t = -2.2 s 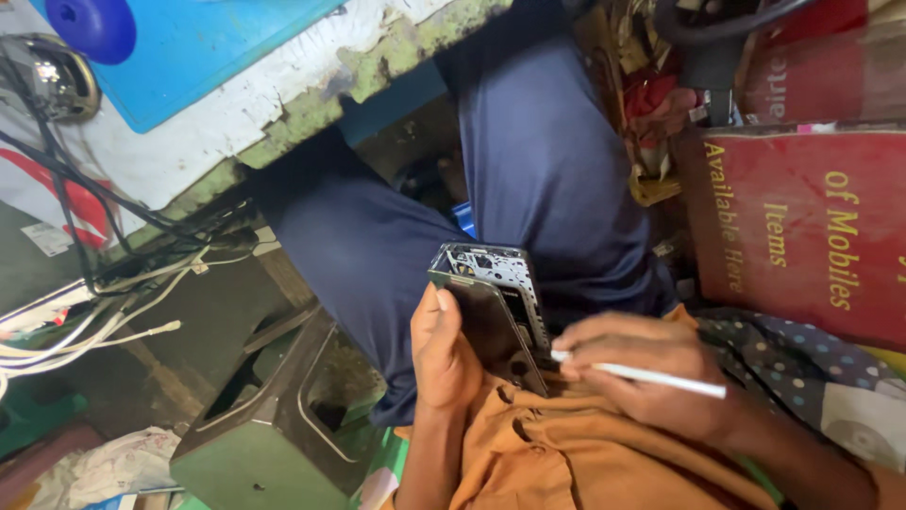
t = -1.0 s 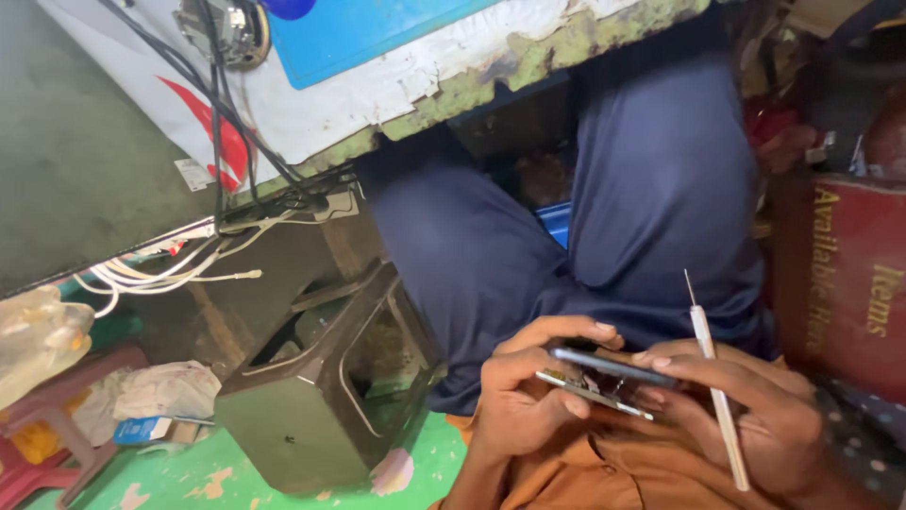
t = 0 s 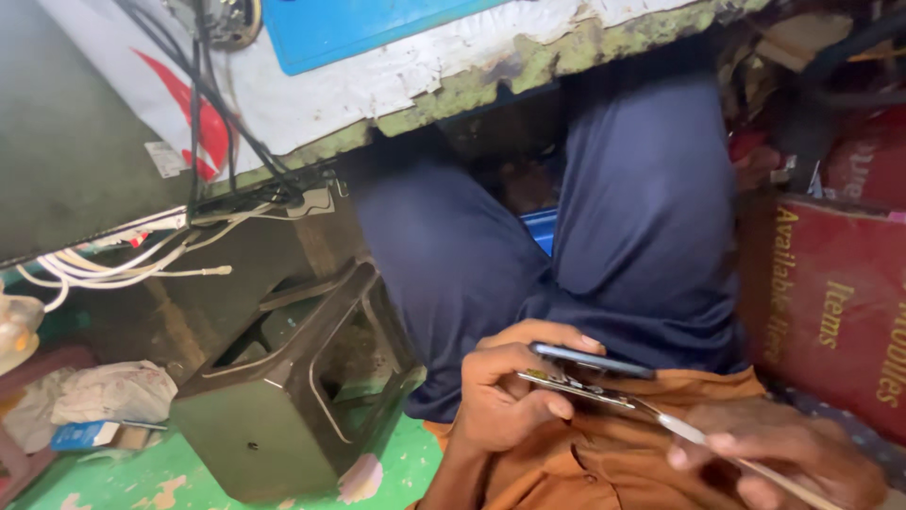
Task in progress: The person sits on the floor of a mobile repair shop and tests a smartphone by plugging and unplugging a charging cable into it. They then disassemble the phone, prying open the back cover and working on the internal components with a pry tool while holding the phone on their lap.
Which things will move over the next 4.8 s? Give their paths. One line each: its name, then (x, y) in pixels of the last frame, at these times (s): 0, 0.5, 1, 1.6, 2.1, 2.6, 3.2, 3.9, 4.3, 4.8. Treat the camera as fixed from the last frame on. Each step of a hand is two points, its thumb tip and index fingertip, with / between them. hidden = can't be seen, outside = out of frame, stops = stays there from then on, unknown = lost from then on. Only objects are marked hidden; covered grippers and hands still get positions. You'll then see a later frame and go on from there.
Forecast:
Samsung phone body with exposed metal frame: (592, 361) (564, 371) (579, 383) (586, 383) (591, 378) (584, 297) (598, 282) (588, 307) (623, 314) (604, 322)
black phone screen panel with copper-lined back: (578, 392) (550, 400) (562, 411) (567, 412) (572, 406) (578, 347) (593, 307) (649, 313) (732, 236) (710, 196)
white-handled pry blade: (736, 459) (746, 451) (683, 455) (668, 460) (681, 458) (697, 366) (636, 337) (726, 303) (822, 219) (785, 178)
left hand: (572, 410)/(563, 387) (543, 420)/(546, 389) (556, 437)/(558, 396) (564, 431)/(563, 396) (567, 422)/(565, 390) (569, 331)/(576, 308) (576, 260)/(590, 253) (567, 233)/(603, 255) (606, 270)/(595, 201) (610, 227)/(622, 202)
right hand: (745, 483)/(719, 433) (722, 453)/(710, 419) (665, 451)/(671, 423) (677, 476)/(661, 436) (689, 476)/(671, 435) (839, 497)/(736, 413) (653, 354)/(650, 353) (692, 330)/(703, 322) (752, 252)/(807, 226) (724, 216)/(754, 177)

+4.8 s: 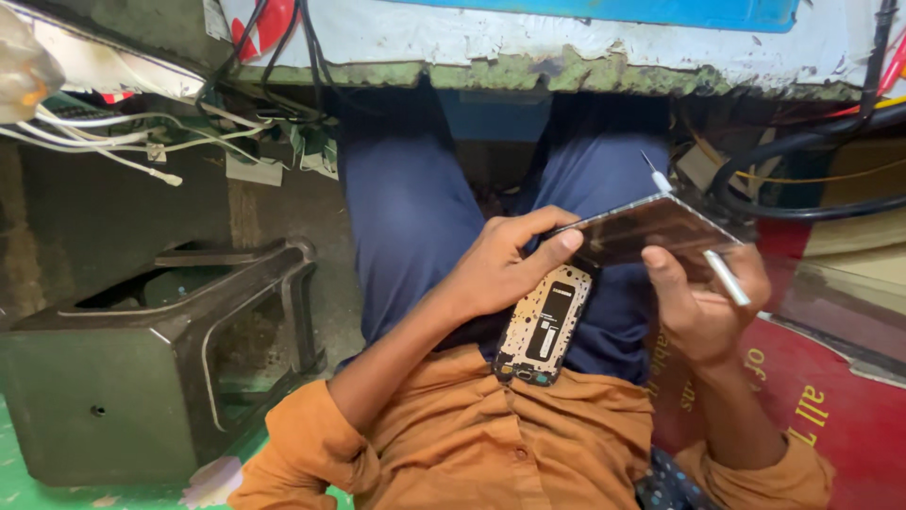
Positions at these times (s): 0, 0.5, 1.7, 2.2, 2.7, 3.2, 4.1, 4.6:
Samsung phone body with exposed metal frame: (546, 320) (547, 319) (553, 326) (555, 326) (550, 325) (553, 324) (540, 322) (587, 351)
black phone screen panel with copper-lined back: (648, 234) (630, 218) (616, 223) (612, 222) (604, 219) (603, 216) (579, 187) (617, 245)
white-handled pry blade: (699, 234) (701, 229) (606, 337) (601, 338) (564, 352) (555, 348) (629, 270) (683, 256)
left hand: (573, 238)/(582, 224) (564, 236)/(577, 222) (556, 244)/(567, 233) (555, 243)/(563, 233) (548, 242)/(554, 234) (547, 240)/(552, 235) (523, 218)/(548, 223) (550, 257)/(567, 281)
right hand: (653, 254)/(678, 229) (685, 230)/(685, 216) (607, 334)/(602, 315) (599, 337)/(594, 315) (562, 359)/(565, 337) (556, 368)/(557, 342) (568, 297)/(594, 253) (632, 280)/(651, 235)

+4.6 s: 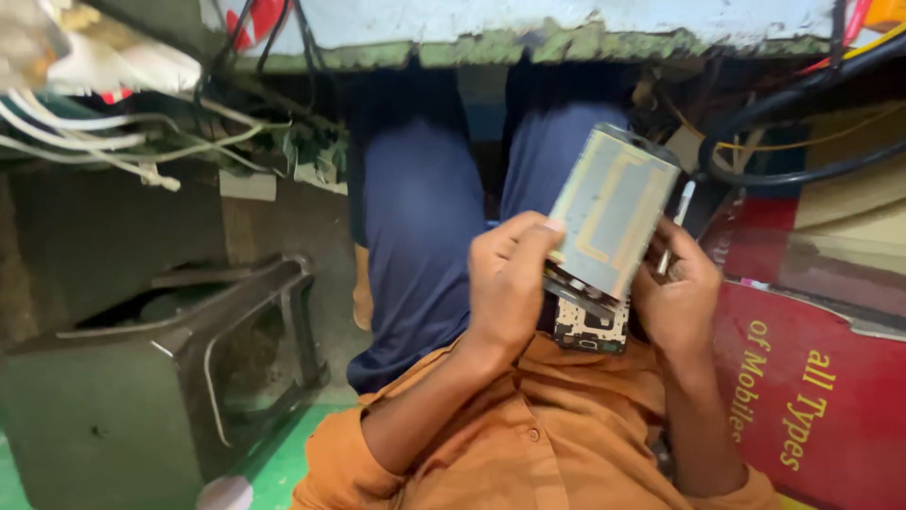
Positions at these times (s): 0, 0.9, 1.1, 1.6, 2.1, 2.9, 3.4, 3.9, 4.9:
Samsung phone body with exposed metal frame: (592, 320) (693, 231) stops
black phone screen panel with copper-lined back: (612, 215) (654, 261) (667, 249) (652, 253) (624, 252) (612, 317) (591, 323) (573, 313) (631, 341)
white-handled pry blade: (677, 224) hidden hidden (698, 303) (687, 285) (671, 258) (644, 256) (637, 280) (727, 277)
left hand: (548, 227)/(567, 250) (597, 265)/(588, 301) (578, 259)/(613, 289) (566, 298)/(572, 280) (531, 274)/(554, 269) (605, 270)/(610, 265) (579, 255)/(581, 278) (556, 243)/(563, 271) (588, 318)/(593, 307)
right hand: (629, 252)/(644, 207) (705, 273)/(678, 286) (704, 271)/(677, 249) (669, 278)/(661, 261) (685, 273)/(656, 268) (669, 299)/(645, 320) (648, 285)/(638, 317) (616, 302)/(602, 310) (693, 361)/(672, 335)

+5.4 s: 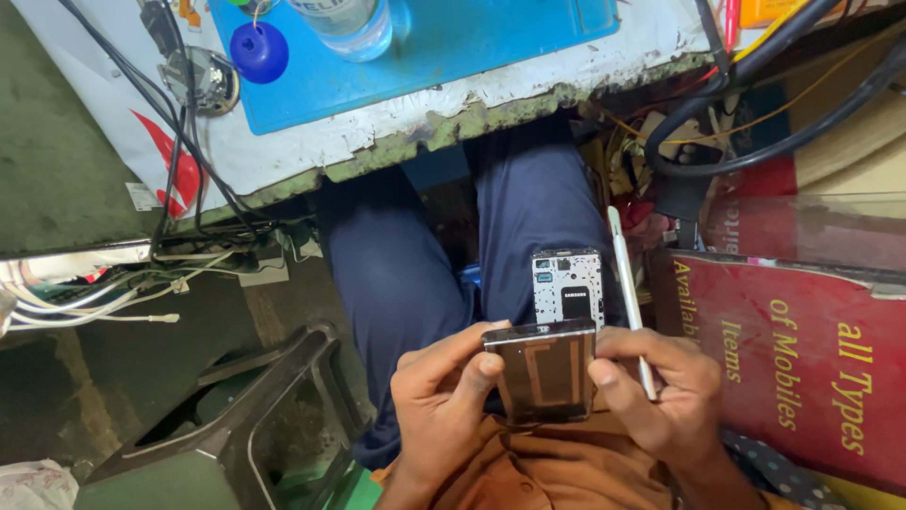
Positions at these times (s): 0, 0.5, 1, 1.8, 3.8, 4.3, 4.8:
Samsung phone body with exposed metal frame: (569, 305) (569, 305) (563, 299) (559, 294) (232, 332) (169, 376) (151, 381)
black phone screen panel with copper-lined back: (542, 373) (536, 340) (564, 360) hidden hidden hidden hidden
white-handled pry blade: (631, 302) (614, 283) (723, 305) (592, 290) hidden hidden hidden
off-white charging cable: hidden hidden hidden hidden (69, 250) (89, 260) (77, 267)
left hand: (498, 352)/(500, 322) (489, 342)/(495, 332) (472, 324)/(507, 351) outside (239, 315)/(223, 314) (144, 361)/(146, 360) (131, 372)/(133, 364)
right hand: (602, 366)/(601, 351) (584, 343)/(584, 326) (635, 384)/(622, 350) (549, 306)/(550, 290) unknown

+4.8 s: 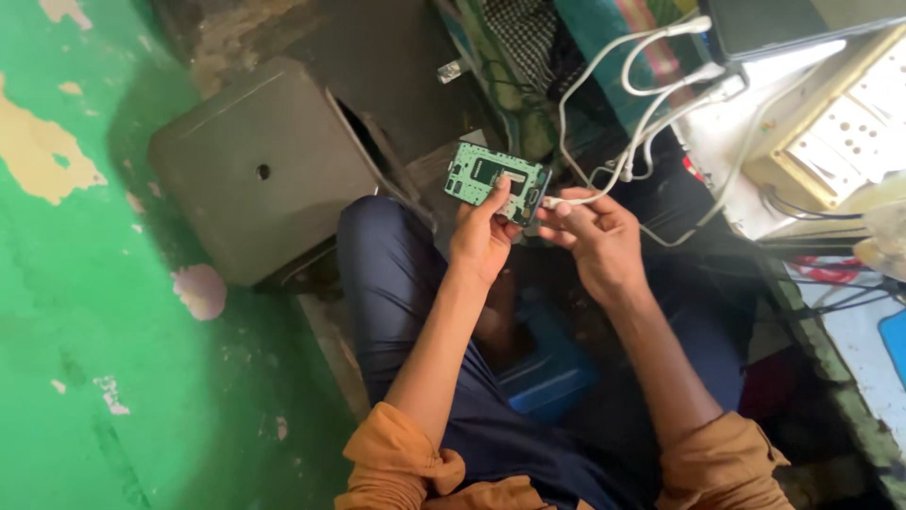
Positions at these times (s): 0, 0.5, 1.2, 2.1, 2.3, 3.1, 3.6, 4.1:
Samsung phone body with exposed metal frame: (497, 184) (499, 182) (484, 182) (493, 187) (493, 189) (496, 178) (490, 174) (496, 166)
off-white charging cable: (637, 130) (635, 145) (633, 139) (631, 145) (634, 140) (647, 146) (644, 140) (647, 135)
left hand: (506, 167)/(507, 160) (505, 171)/(506, 162) (497, 175)/(496, 166) (502, 180)/(506, 171) (508, 184)/(509, 174) (516, 183)/(514, 177) (517, 181)/(511, 172) (527, 178)/(522, 169)
right hand: (563, 197)/(559, 184) (564, 202)/(562, 188) (567, 200)/(564, 192) (576, 191)/(566, 195) (576, 188)/(568, 194) (572, 191)/(564, 187) (582, 186)/(571, 185) (584, 179)/(572, 184)

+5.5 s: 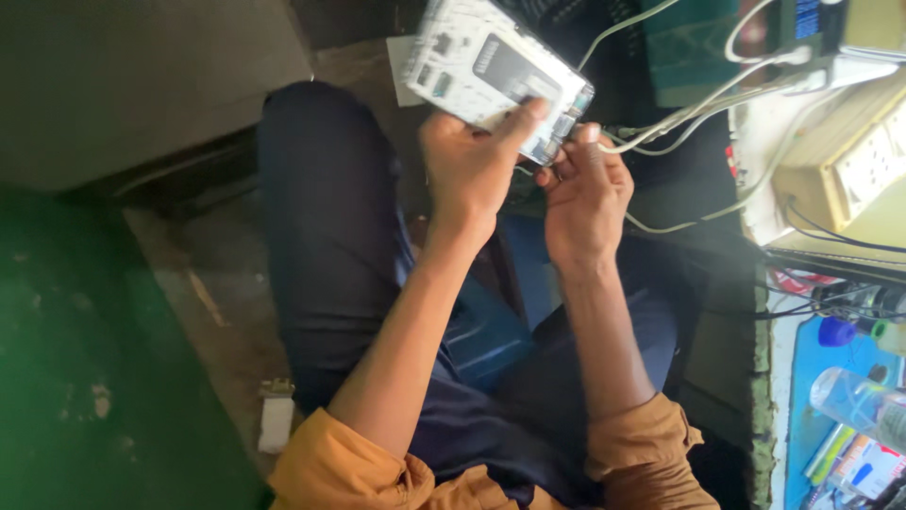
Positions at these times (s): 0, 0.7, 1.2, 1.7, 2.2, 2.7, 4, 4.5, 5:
Samsung phone body with exposed metal frame: (500, 78) (409, 52) (419, 60) (511, 205) (493, 173) (507, 164) (492, 152) (444, 176) (485, 190)
bright white charging cable: hidden (671, 142) (585, 172) (638, 191) (614, 96) (591, 89) (564, 108) (584, 254) (601, 242)
left hand: (524, 94)/(507, 79) (456, 80)/(437, 65) (464, 85)/(449, 77) (535, 201)/(539, 178) (521, 162)/(524, 156) (538, 153)/(538, 143) (482, 110)/(494, 108) (442, 143)/(447, 140) (488, 165)/(492, 163)
right hand: (608, 132)/(585, 136) (618, 146)/(648, 142) (454, 194)/(447, 193) (644, 181)/(626, 173) (740, 200)/(719, 195) (795, 117)/(806, 72) (436, 313)/(424, 301) (532, 261)/(537, 243) (540, 264)/(555, 250)

